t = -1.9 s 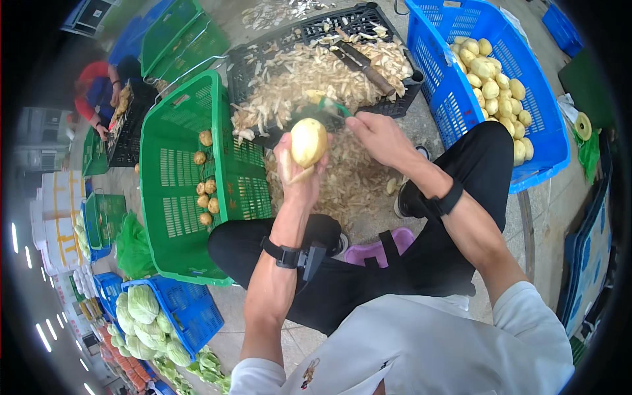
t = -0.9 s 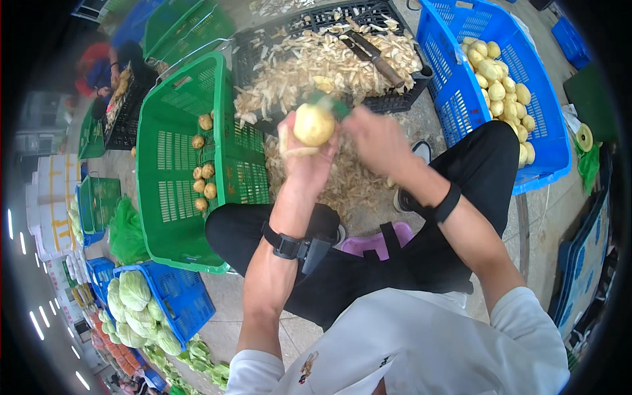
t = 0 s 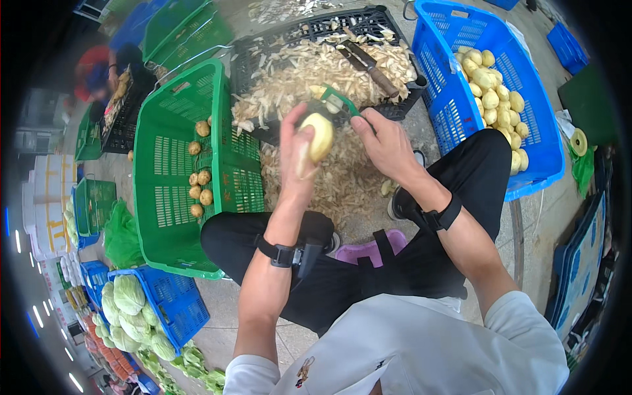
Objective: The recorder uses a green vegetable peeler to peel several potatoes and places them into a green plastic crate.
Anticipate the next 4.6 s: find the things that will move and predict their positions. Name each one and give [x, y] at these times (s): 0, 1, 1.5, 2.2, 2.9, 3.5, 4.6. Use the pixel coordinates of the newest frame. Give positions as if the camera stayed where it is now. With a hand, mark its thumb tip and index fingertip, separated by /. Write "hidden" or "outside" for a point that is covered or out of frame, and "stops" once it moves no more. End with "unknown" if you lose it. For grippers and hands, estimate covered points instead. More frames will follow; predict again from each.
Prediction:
peeled potato: [317, 136] [329, 134] [311, 133] [306, 128] [306, 132] [310, 128] [312, 129]
green vegetable peeler: [342, 102] [354, 91] [344, 105] [320, 108] [311, 127] [326, 112] [354, 102]
left hand: [309, 125]/[305, 107] [310, 121]/[329, 110] [283, 124]/[318, 118] [276, 129]/[307, 120] [278, 125]/[304, 116] [276, 118]/[308, 111] [293, 120]/[312, 111]
right hand: [355, 121]/[365, 127] [366, 113]/[371, 121] [360, 119]/[369, 130] [333, 124]/[341, 138] [331, 136]/[343, 138] [337, 132]/[350, 138] [353, 123]/[368, 130]

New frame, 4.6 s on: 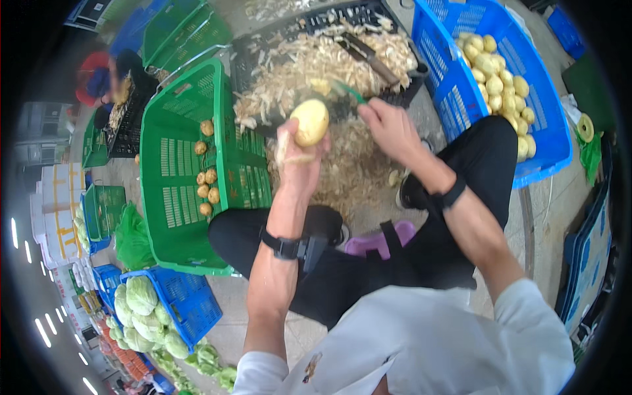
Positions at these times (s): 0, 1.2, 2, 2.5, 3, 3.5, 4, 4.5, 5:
green vegetable peeler: [351, 93] [349, 90] [336, 91] [345, 87] [324, 99] [342, 87] [317, 125] [320, 121] [342, 91]
left hand: [289, 115]/[308, 105] [290, 117]/[315, 106] [283, 111]/[312, 104] [287, 120]/[318, 113] [311, 128]/[318, 111] [300, 119]/[324, 107] [283, 122]/[308, 111] [281, 120]/[308, 111] [281, 116]/[316, 112]
right hand: [350, 114]/[366, 120] [349, 105]/[361, 115] [351, 113]/[361, 122] [353, 109]/[364, 123] [347, 112]/[356, 125] [353, 102]/[364, 116] [336, 136]/[350, 137] [339, 129]/[351, 132] [349, 110]/[363, 121]

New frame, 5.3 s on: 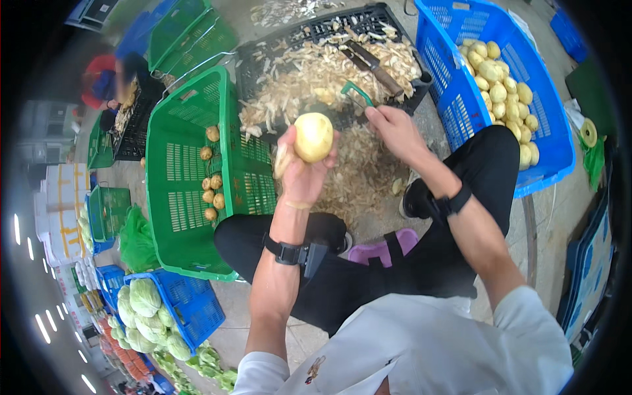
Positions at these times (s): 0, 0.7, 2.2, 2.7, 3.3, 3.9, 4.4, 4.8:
peeled potato: [313, 137] [317, 134] [320, 131] [318, 128] [322, 133] [327, 135] [318, 138] [322, 142]
green vegetable peeler: [359, 95] [334, 97] [362, 95] [340, 108] [345, 98] [325, 94] [342, 102] [331, 121]
left hand: [289, 125]/[320, 117] [307, 131]/[322, 115] [303, 139]/[313, 118] [305, 131]/[315, 117] [301, 130]/[326, 115] [312, 128]/[333, 116] [300, 132]/[324, 121] [300, 138]/[322, 124]
right hand: [362, 113]/[374, 128] [350, 120]/[355, 125] [365, 108]/[378, 120] [356, 126]/[370, 133] [357, 114]/[365, 125] [340, 109]/[346, 110] [354, 122]/[366, 130] [350, 130]/[362, 136]

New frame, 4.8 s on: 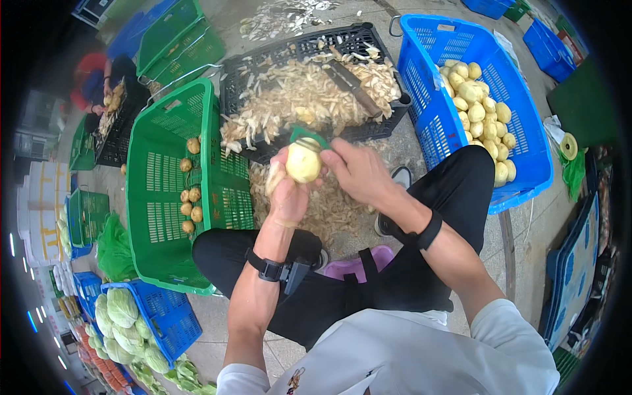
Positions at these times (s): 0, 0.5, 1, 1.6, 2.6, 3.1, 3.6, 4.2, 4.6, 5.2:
peeled potato: [303, 160] [300, 160] [308, 158] [319, 147] [462, 67] hidden hidden hidden hidden hidden
green vegetable peeler: [313, 140] [313, 147] [311, 144] [341, 124] [358, 124] [401, 81] [376, 103] [349, 102] [337, 119] [295, 110]
large green plastic crate: [187, 187] [187, 187] [187, 187] [187, 187] [187, 187] [187, 187] [187, 187] [187, 187] [164, 204] [145, 196]
left hand: [283, 156]/[305, 143] [279, 147]/[306, 141] [287, 150]/[311, 142] [300, 134]/[331, 138] [470, 81]/[472, 83] [347, 129]/[341, 113] [181, 176]/[176, 174] [238, 162]/[231, 152] [151, 270]/[127, 276] [176, 234]/[165, 243]
right hand: [331, 149]/[342, 156] [333, 153]/[344, 157] [329, 156]/[343, 160] [358, 139]/[366, 149] [371, 158]/[364, 152] [406, 90]/[400, 104] [381, 90]/[385, 103] [358, 112]/[363, 124] [343, 144]/[341, 134] [307, 137]/[313, 132]

